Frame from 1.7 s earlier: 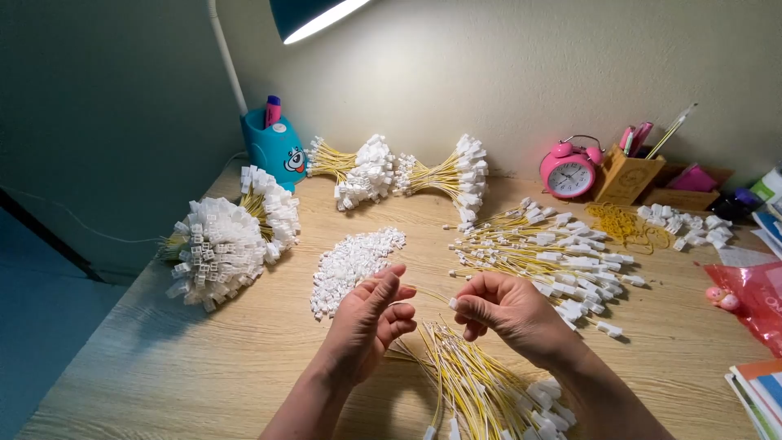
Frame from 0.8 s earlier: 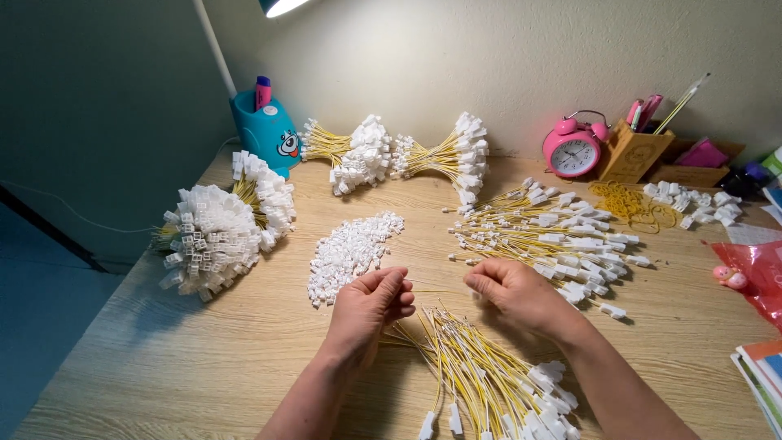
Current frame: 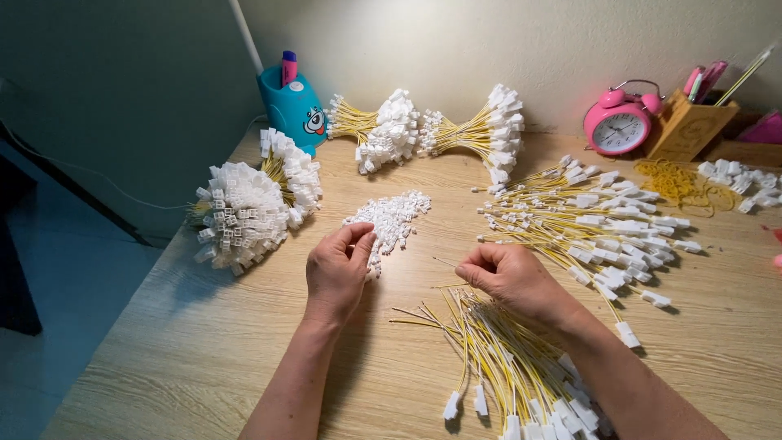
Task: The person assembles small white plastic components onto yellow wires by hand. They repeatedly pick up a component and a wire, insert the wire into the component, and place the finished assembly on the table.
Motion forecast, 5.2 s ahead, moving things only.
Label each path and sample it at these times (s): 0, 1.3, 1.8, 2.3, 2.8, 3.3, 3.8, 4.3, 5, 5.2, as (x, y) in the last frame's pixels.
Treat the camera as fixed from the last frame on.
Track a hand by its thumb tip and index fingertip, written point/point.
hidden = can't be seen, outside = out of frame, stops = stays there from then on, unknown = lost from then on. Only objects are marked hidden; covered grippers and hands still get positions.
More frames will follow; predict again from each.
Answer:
left hand: (371, 233)/(371, 228) (401, 249)/(399, 250) (405, 256)/(399, 258) (405, 260)/(398, 240) (400, 240)/(400, 243) (430, 258)/(435, 252) (430, 262)/(436, 260) stops

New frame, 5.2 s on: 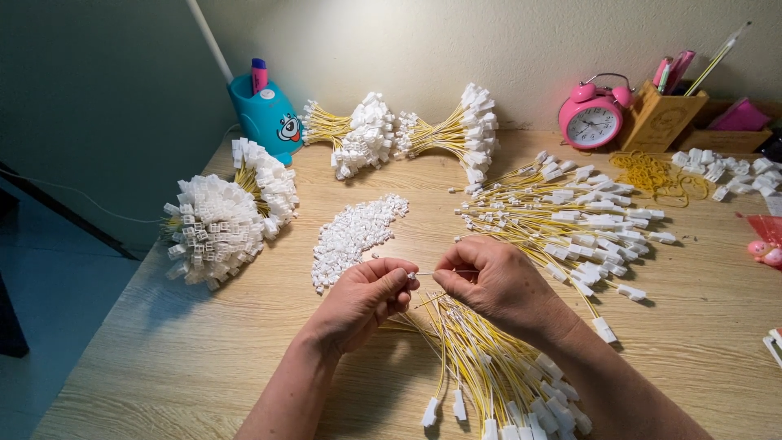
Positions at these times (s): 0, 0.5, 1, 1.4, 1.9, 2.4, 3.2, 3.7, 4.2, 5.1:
left hand: (406, 271)/(412, 268) (405, 267)/(409, 257) (403, 266)/(405, 255) (403, 266)/(407, 256) (403, 266)/(406, 255) (401, 266)/(405, 255) (404, 268)/(406, 256) (405, 269)/(407, 257) (404, 269)/(405, 256) (400, 265)/(402, 252)
right hand: (438, 273)/(442, 275) (433, 276)/(438, 279) (436, 274)/(436, 275) (435, 275)/(438, 277) (432, 275)/(437, 279) (434, 272)/(436, 275) (433, 275)/(437, 280) (434, 275)/(440, 281) (431, 278)/(437, 286) (424, 288)/(424, 281)

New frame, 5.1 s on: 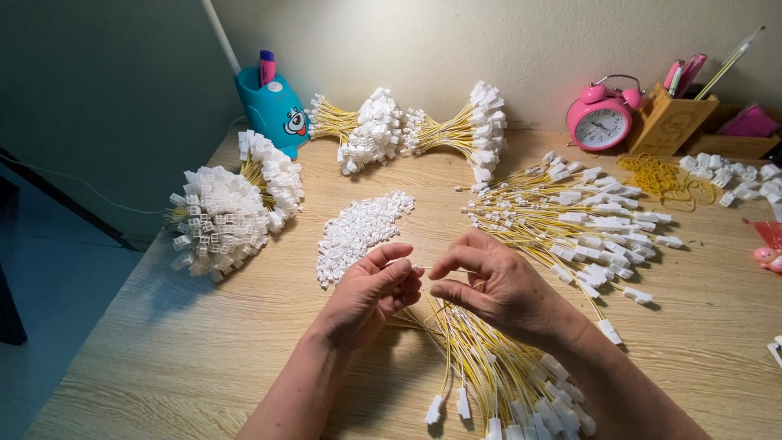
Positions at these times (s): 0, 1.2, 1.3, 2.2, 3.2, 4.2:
right hand: (433, 285)/(433, 278) (441, 270)/(450, 273) (440, 268)/(450, 274) (440, 264)/(451, 276) (437, 271)/(448, 282) (434, 270)/(442, 279)

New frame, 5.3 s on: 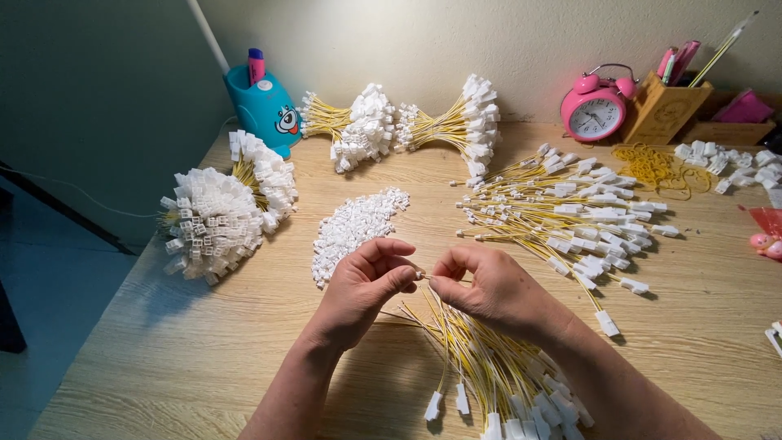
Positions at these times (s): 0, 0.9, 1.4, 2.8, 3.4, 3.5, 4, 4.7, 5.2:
yellow wire with white plug: (456, 280) (455, 276) (523, 241) hidden hidden hidden hidden hidden hidden
yellow wire with white plug: (446, 359) (446, 359) (446, 359) (427, 275) (421, 285) (425, 277) (429, 277) (438, 259) (456, 276)
small white plastic connector: (419, 274) (422, 272) (477, 237) hidden hidden hidden hidden hidden hidden
left hand: (414, 270)/(412, 248) (420, 271)/(414, 246) (405, 258)/(396, 232) (427, 273)/(432, 262) (424, 271)/(422, 281) (413, 263)/(415, 273) (435, 280)/(438, 287) (407, 270)/(411, 280) (423, 275)/(427, 270)
right hand: (432, 283)/(435, 285) (432, 279)/(430, 278) (496, 245)/(497, 254) (451, 256)/(451, 256) (438, 261)/(439, 259) (448, 247)/(449, 243) (435, 264)/(438, 260) (478, 243)/(487, 206) (436, 274)/(437, 283)

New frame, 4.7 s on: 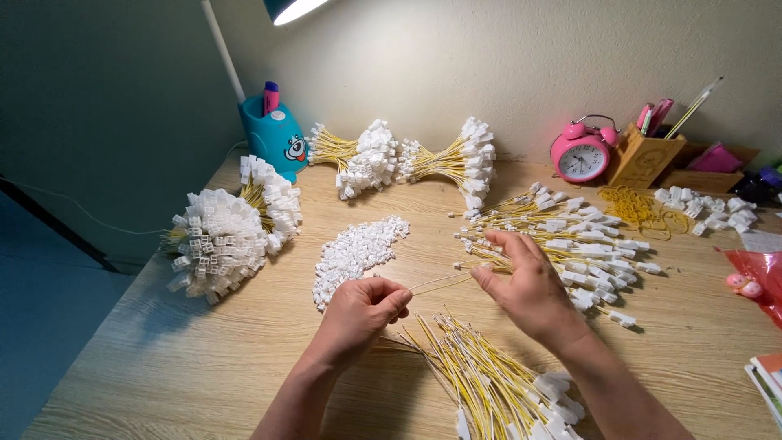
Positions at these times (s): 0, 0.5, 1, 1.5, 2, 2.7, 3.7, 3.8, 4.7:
yellow wire with white plug: (440, 285) (457, 301) (463, 291) (468, 286) (458, 295) (466, 294) stops
small white plastic connector: hidden hidden hidden hidden (409, 272) (423, 283) stops
left hand: (409, 295)/(412, 304) (424, 299)/(428, 295) (387, 260)/(390, 251) (399, 250)/(398, 249) (405, 272)/(413, 275) (416, 280)/(424, 289) stops
right hand: (478, 271)/(486, 236) (437, 299)/(438, 308) (446, 292)/(447, 293) (452, 284)/(452, 286) (446, 295)/(451, 305) (452, 293)/(455, 305) (448, 293)/(455, 298) (449, 294)/(455, 298) (454, 290)/(458, 298)

